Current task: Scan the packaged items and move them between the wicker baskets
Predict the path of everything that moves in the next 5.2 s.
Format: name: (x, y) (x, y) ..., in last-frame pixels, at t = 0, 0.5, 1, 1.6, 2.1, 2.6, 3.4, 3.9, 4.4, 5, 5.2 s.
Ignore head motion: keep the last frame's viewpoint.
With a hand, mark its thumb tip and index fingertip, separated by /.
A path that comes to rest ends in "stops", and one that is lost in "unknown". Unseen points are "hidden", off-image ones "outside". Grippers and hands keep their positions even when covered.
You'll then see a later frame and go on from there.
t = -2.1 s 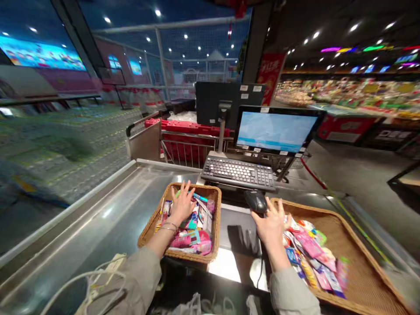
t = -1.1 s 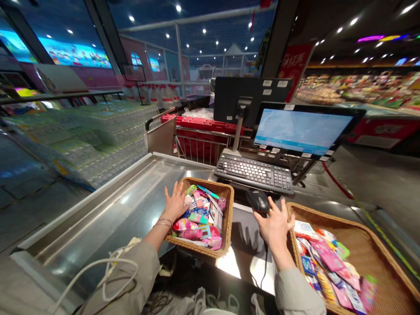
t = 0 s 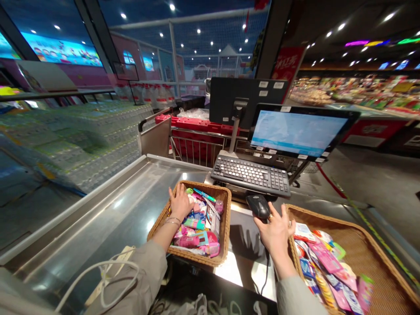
black handheld barcode scanner: (258, 206) (260, 207) (262, 208) (264, 208) (261, 207) (263, 208) (262, 208) (263, 209) (267, 210) (271, 214) (272, 216)
white and orange candy egg: (196, 207) (196, 207) (196, 207) (196, 207) (201, 206) (201, 206) (202, 205) (212, 199) (227, 196) (244, 198) (250, 200)
left hand: (194, 200)/(189, 192) (199, 196)/(191, 194) (205, 202)/(206, 196) (204, 208)/(203, 202) (201, 204)/(202, 200) (203, 211)/(200, 202) (203, 211)/(200, 202) (211, 204)/(211, 192) (222, 201)/(226, 190) (239, 203)/(240, 190) (244, 205)/(246, 192)
right hand: (258, 214)/(260, 213) (260, 214)/(261, 214) (261, 215)/(263, 214) (263, 215)/(265, 214) (260, 214)/(262, 213) (262, 215)/(264, 213) (261, 215)/(262, 213) (263, 217)/(264, 215) (267, 219)/(269, 219) (273, 227)/(273, 226) (274, 229)/(274, 228)

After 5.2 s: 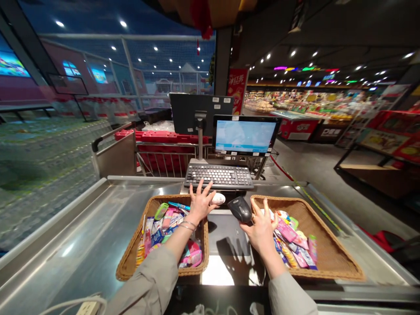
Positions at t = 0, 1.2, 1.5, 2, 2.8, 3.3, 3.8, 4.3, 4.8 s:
black handheld barcode scanner: (240, 209) (246, 213) (246, 212) (246, 212) (279, 215) (309, 226) (337, 244) (333, 241) (298, 220)
white and orange candy egg: (219, 199) (230, 198) (230, 197) (231, 197) (246, 200) (263, 208) (278, 217) (280, 232) (280, 232)
left hand: (218, 206)/(217, 193) (230, 205)/(229, 192) (230, 204)/(229, 191) (230, 203)/(230, 190) (247, 208)/(246, 193) (263, 214)/(266, 201) (277, 222)/(284, 210) (280, 218)/(287, 203) (253, 206)/(255, 192)
right hand: (243, 219)/(243, 219) (249, 225)/(249, 219) (249, 224)/(248, 218) (250, 224)/(248, 219) (277, 224)/(280, 222) (305, 234)/(307, 234) (331, 250)/(335, 248) (327, 247)/(331, 247) (295, 227)/(297, 229)

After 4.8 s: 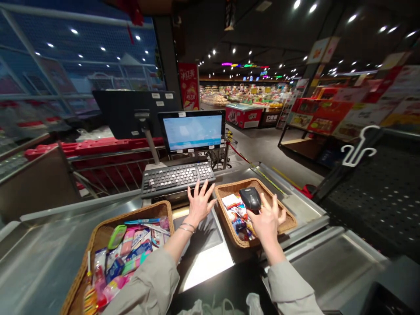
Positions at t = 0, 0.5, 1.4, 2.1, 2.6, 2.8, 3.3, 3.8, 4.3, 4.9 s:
black handheld barcode scanner: (251, 199) (224, 196) (192, 203) (186, 204) (191, 203) (192, 203) (191, 205) (192, 204) stops
teal and green candy pack: hidden hidden (142, 262) (135, 266) (137, 259) (144, 250) (144, 250) (143, 240) (147, 222) (157, 212)
left hand: (215, 200)/(214, 185) (192, 203)/(189, 189) (147, 230)/(142, 216) (135, 271)/(131, 247) (132, 269)/(132, 262) (139, 257)/(139, 251) (138, 260)/(137, 249) (139, 248)/(138, 241) (141, 229)/(142, 222) (152, 219)/(152, 211)
right hand: (249, 206)/(252, 207) (223, 203)/(227, 202) (194, 210)/(196, 208) (187, 212)/(191, 210) (192, 211)/(195, 208) (193, 212)/(196, 209) (193, 213)/(195, 211) (194, 212)/(196, 211) (195, 212)/(196, 210) (197, 211)/(200, 209)

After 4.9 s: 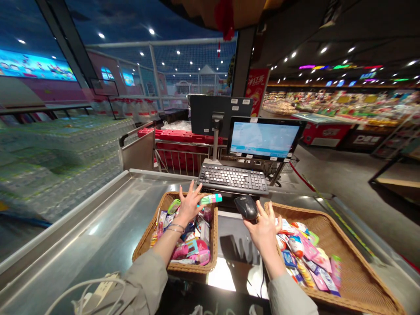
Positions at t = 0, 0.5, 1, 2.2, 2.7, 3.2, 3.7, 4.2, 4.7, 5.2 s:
black handheld barcode scanner: (245, 207) (247, 208) (248, 209) (246, 212) (249, 214) (268, 217) (295, 226) (325, 242) (353, 263) (360, 266)
teal and green candy pack: (211, 199) (218, 198) (225, 198) (232, 197) (236, 197) (249, 199) (268, 206) (287, 215) (300, 227) hidden
left hand: (204, 203)/(205, 196) (210, 203)/(211, 195) (218, 203)/(218, 194) (226, 203)/(225, 194) (229, 202)/(229, 194) (241, 203)/(241, 195) (258, 209)/(259, 199) (272, 216)/(275, 206) (285, 224)/(289, 216) (300, 236)/(303, 220)
right hand: (247, 216)/(248, 215) (248, 216)/(249, 216) (250, 219)/(250, 218) (250, 223)/(249, 221) (253, 225)/(252, 224) (269, 227)/(270, 225) (294, 236)/(297, 236) (322, 251)/(326, 252) (347, 268)/(352, 270) (355, 274)/(359, 276)

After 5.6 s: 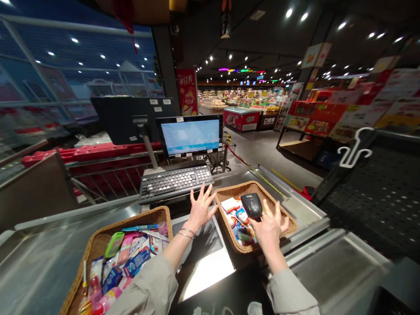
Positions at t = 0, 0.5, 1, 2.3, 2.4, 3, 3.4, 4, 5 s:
black handheld barcode scanner: (252, 206) (226, 201) (207, 202) (189, 211) (188, 210) (190, 209) (191, 209) (195, 208) (194, 208)
pink candy tube: hidden hidden hidden (127, 308) (127, 308) (126, 301) (139, 267) (151, 250) (154, 231)
left hand: (216, 205)/(217, 195) (188, 209)/(186, 200) (160, 224)/(158, 214) (125, 297)/(123, 282) (119, 304)/(119, 289) outside/(117, 308) (136, 278)/(133, 273) (146, 263)/(144, 254) (148, 239)/(146, 235)
right hand: (251, 212)/(254, 211) (226, 208)/(230, 207) (208, 208)/(211, 208) (192, 219)/(194, 218) (191, 219)/(193, 217) (192, 217)/(195, 215) (192, 218)/(194, 215) (197, 215)/(199, 214) (197, 216)/(199, 215)

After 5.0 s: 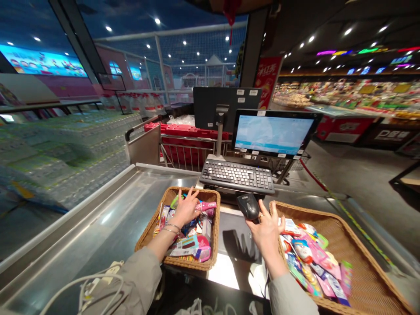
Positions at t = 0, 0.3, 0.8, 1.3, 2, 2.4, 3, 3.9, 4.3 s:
black handheld barcode scanner: (248, 207) (247, 206) (243, 207) (240, 209) (239, 209) (239, 210) (246, 211) (276, 220) (296, 228)
pink candy tube: (206, 207) (207, 202) (214, 195) (218, 194) (220, 193) (221, 193) (226, 193) (248, 197) (259, 200)
left hand: (200, 210)/(199, 206) (201, 206)/(201, 202) (207, 200)/(208, 195) (211, 199)/(211, 193) (212, 198)/(213, 193) (213, 198)/(214, 192) (219, 198)/(219, 191) (239, 201)/(240, 195) (250, 205)/(251, 198)
right hand: (250, 216)/(250, 216) (250, 216)/(249, 214) (247, 217)/(246, 215) (244, 219)/(242, 216) (245, 220)/(242, 216) (244, 221)/(242, 218) (250, 224)/(249, 223) (277, 232)/(277, 231) (296, 239)/(297, 237)

